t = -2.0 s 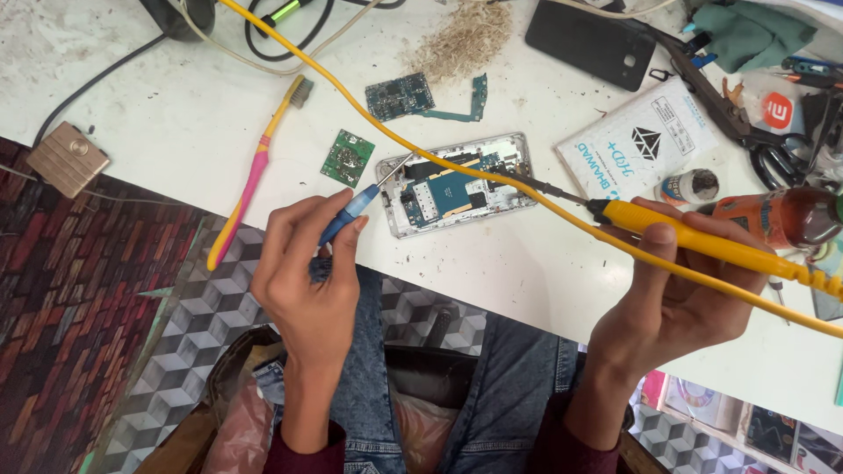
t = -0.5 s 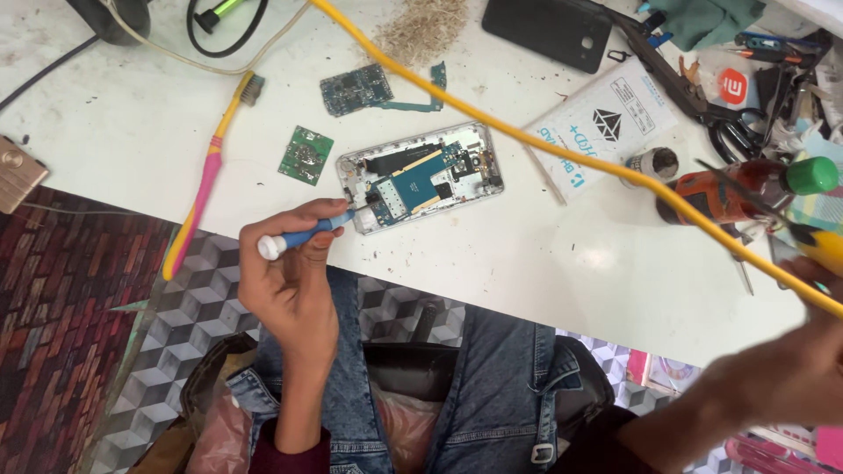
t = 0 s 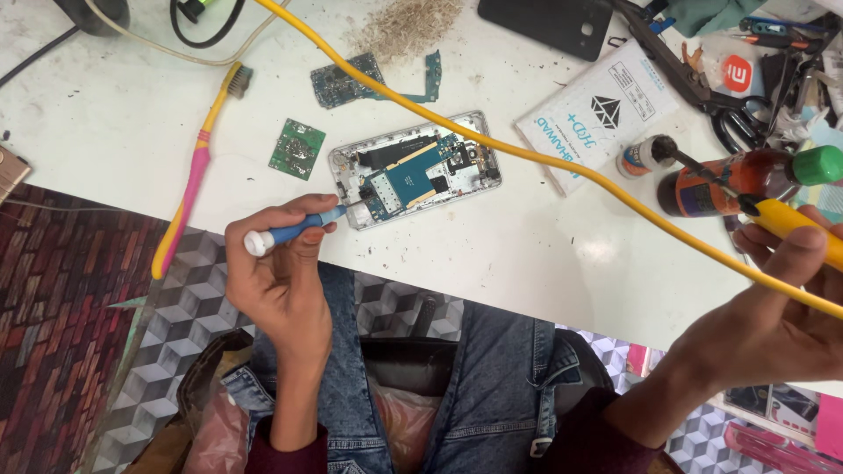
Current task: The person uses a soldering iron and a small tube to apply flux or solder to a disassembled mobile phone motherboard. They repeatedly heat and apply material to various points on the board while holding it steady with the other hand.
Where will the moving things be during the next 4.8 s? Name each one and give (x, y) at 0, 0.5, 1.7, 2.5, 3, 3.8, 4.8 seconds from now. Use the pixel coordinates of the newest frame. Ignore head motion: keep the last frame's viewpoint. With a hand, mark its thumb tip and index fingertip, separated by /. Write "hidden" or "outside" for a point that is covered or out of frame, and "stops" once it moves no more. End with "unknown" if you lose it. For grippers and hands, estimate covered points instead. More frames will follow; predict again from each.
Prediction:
yellow soldering iron: (798, 228) (753, 237) (603, 202) (572, 226) (571, 241) (579, 226) (580, 187)
small blue screwdriver with white cap: (299, 228) (314, 234) stops
disassembled phone with blue motherboard: (415, 170) (409, 169) (398, 172) (398, 172) (397, 175) stops
left hand: (315, 223)/(295, 217) (327, 223)/(317, 216) stops
right hand: (803, 242)/(797, 216) (776, 258)/(741, 227) (599, 208)/(615, 200) (568, 220)/(589, 218) (547, 228)/(577, 230) (575, 228)/(600, 218) (582, 184)/(581, 186)

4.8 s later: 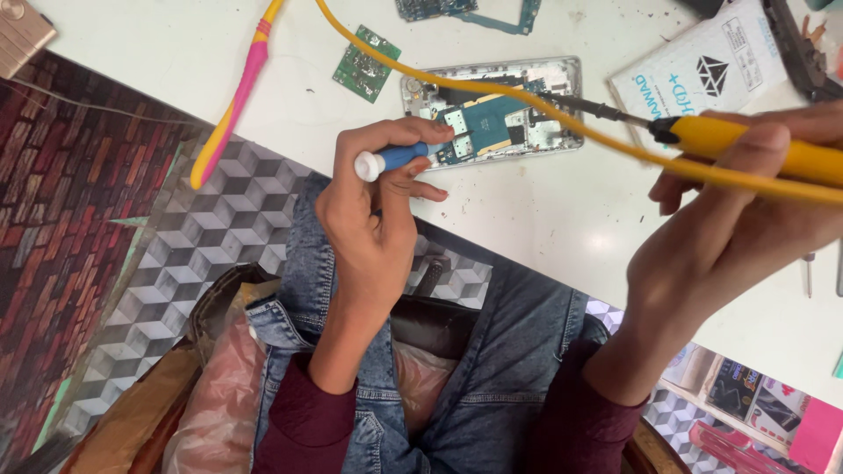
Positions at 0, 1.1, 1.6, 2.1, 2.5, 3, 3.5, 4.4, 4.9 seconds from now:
yellow soldering iron: (751, 147) (806, 142) (769, 148) (766, 146) (749, 145) (741, 144) (737, 143) (741, 146) (728, 153)
small blue screwdriver with white cap: (395, 158) (399, 160) (401, 162) (397, 160) (366, 144) (366, 147) (395, 157) (383, 124) (427, 130)
disassembled phone with blue motherboard: (493, 113) (510, 105) (509, 107) (509, 102) (510, 103) (510, 103) (502, 99) stops
left hand: (398, 153)/(414, 135) (404, 156)/(418, 135) (406, 157)/(422, 134) (407, 152)/(415, 133) (383, 136)/(376, 127) (385, 137)/(378, 129) (406, 144)/(415, 141) (406, 116)/(416, 108) (431, 127)/(408, 78)
right hand: (768, 142)/(741, 149) (779, 126)/outside (735, 138)/outside (730, 136)/outside (710, 138)/outside (704, 143)/outside (695, 142)/(842, 132) (707, 145)/(806, 149) (699, 164)/(821, 147)

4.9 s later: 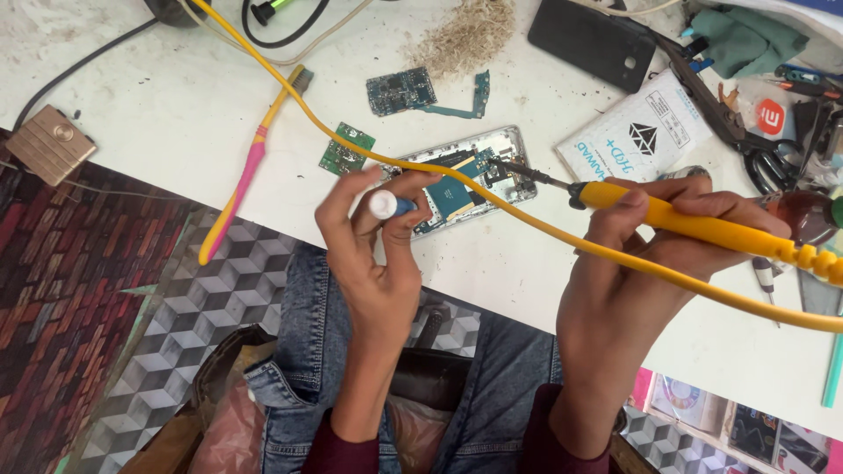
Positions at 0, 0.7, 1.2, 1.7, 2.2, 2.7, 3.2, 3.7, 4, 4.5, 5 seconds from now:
yellow soldering iron: (652, 212) (654, 213) (668, 214) (669, 211) (671, 207) (716, 222) (818, 250) (824, 238) (815, 235) (670, 217) (655, 216)
small blue screwdriver with white cap: (399, 207) (430, 207) (452, 243) (435, 234) (429, 231) (424, 230) (423, 228) (427, 228) (427, 229) (421, 229) (419, 231)
left hand: (403, 204)/(379, 168) (432, 210)/(420, 202) (459, 242)/(482, 249) (430, 229)/(446, 235) (428, 225)/(437, 228) (426, 224)/(424, 230) (429, 223)/(423, 225) (429, 223)/(433, 221) (429, 225)/(430, 225) (423, 224)/(424, 228) (424, 224)/(421, 229)
right hand: (633, 221)/(719, 207) (627, 209)/(684, 224) (642, 211)/(712, 219) (646, 197)/(717, 214) (665, 202)/(709, 212) (730, 227)/(747, 223) (842, 319)/(788, 283) outside/(795, 274) (836, 292)/(802, 261) (664, 222)/(706, 227) (650, 216)/(686, 220)

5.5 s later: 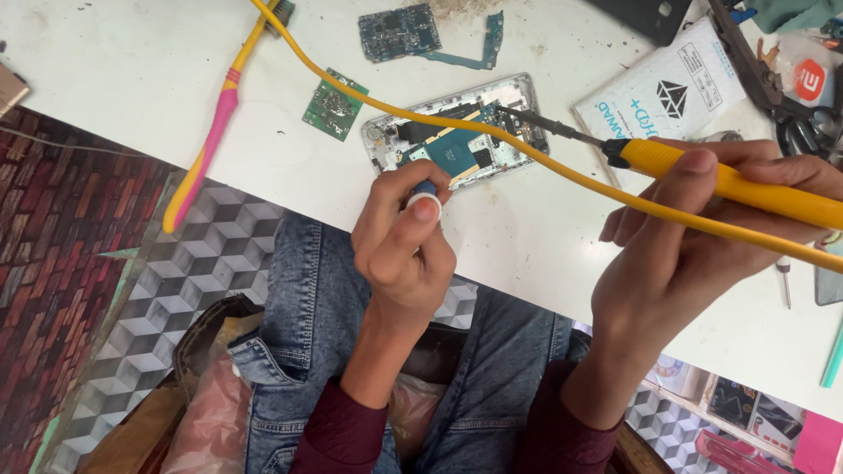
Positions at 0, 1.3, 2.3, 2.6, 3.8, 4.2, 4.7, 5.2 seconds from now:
yellow soldering iron: (705, 175) (709, 123) (713, 140) (701, 136) (719, 158) (707, 157) (727, 163) (730, 158)
small blue screwdriver with white cap: (424, 194) (418, 209) (416, 212) (411, 204) (418, 196) (430, 197) (427, 206) (422, 195)
disassembled phone with blue motherboard: (454, 133) (459, 135) (457, 144) (456, 143) (474, 157) (482, 170) (484, 174) (486, 164)
left hand: (425, 188)/(435, 185) (423, 190)/(414, 215) (423, 191)/(408, 222) (420, 185)/(402, 213) (426, 179)/(408, 191) (430, 182)/(417, 191) (429, 186)/(409, 208) (429, 178)/(405, 194)
right hand: (699, 166)/(731, 187) (715, 140)/(738, 128) (722, 133)/(755, 138) (704, 138)/(745, 133) (711, 144)/(749, 146) (678, 139)/(724, 146) (715, 139)/(742, 151) (719, 137)/(749, 146)

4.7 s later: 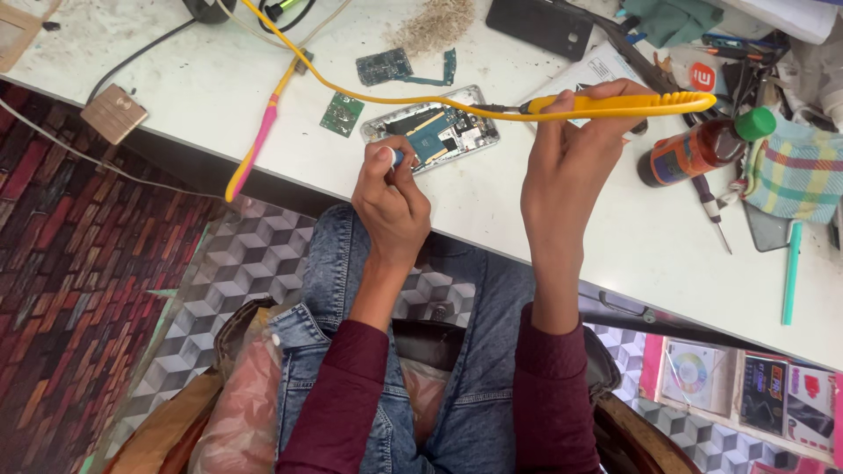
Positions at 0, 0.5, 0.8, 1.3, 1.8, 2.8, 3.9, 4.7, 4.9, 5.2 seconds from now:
yellow soldering iron: (580, 105) (584, 105) (591, 111) (589, 107) (593, 115) (598, 123) (680, 124) (774, 162) (751, 152) (737, 149)
disassembled phone with blue motherboard: (431, 132) (433, 127) (435, 126) (437, 122) (444, 123) (445, 123) (442, 121) stops
small open flux jar: (635, 128) (635, 128) (635, 128) (635, 128) (635, 128) (635, 128) (635, 128) (635, 128) (626, 129) (604, 122)
flat white box with diamond logo: (591, 74) (591, 74) (591, 74) (591, 74) (591, 74) (591, 74) (591, 74) (591, 74) (591, 74) (566, 87)
left hand: (401, 154)/(380, 142) (401, 151)/(378, 138) (399, 153)/(389, 152) (406, 160)/(385, 152) (408, 162)/(393, 158) (402, 157)/(380, 143) (402, 156)/(373, 141) stops
right hand: (566, 91)/(587, 97) (572, 91)/(594, 96) (578, 97)/(607, 93) (573, 100)/(601, 95) (578, 104)/(606, 104) (587, 112)/(610, 113) (682, 119)/(712, 130) (766, 163)/(775, 159) (745, 152)/(764, 153) (742, 138)/(760, 150)

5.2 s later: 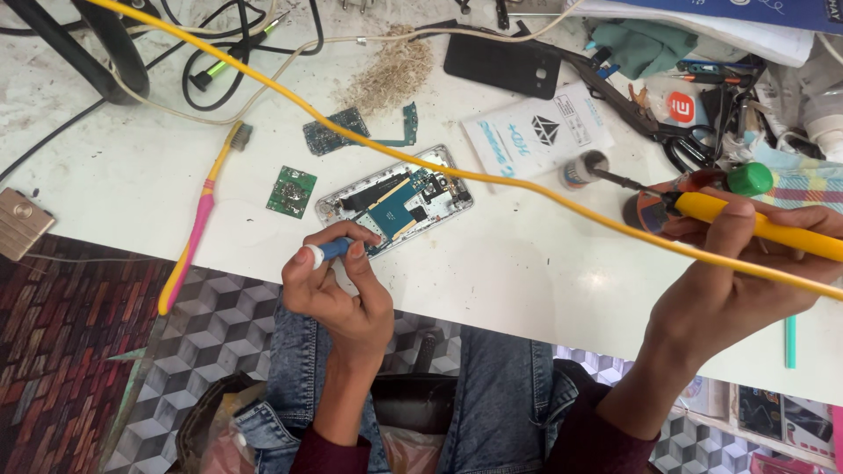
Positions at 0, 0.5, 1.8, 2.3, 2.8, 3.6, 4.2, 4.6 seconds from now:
yellow soldering iron: (740, 220) (675, 206) (606, 201) (608, 201) (563, 206) (544, 222) (564, 219) (534, 221)
small blue screwdriver with white cap: (333, 248) (330, 247) (358, 224) (357, 235) (347, 233) (332, 212) (334, 218) (327, 243)
small open flux jar: (584, 170) (503, 170) stops
flat white box with diamond logo: (537, 133) (519, 125) (528, 118) stops
left hand: (356, 242)/(312, 244) (353, 242)/(308, 244) (358, 236)/(318, 227) (353, 242)/(331, 237) (340, 237)/(328, 215) (327, 214)/(315, 190) (332, 219)/(337, 199) (333, 236)/(344, 222)
right hand: (746, 209)/(767, 222) (683, 195)/(711, 202) (617, 174)/(639, 189) (620, 179)/(640, 195) (576, 180)/(598, 191) (557, 205)/(589, 206) (578, 211)/(648, 186) (551, 205)/(611, 183)

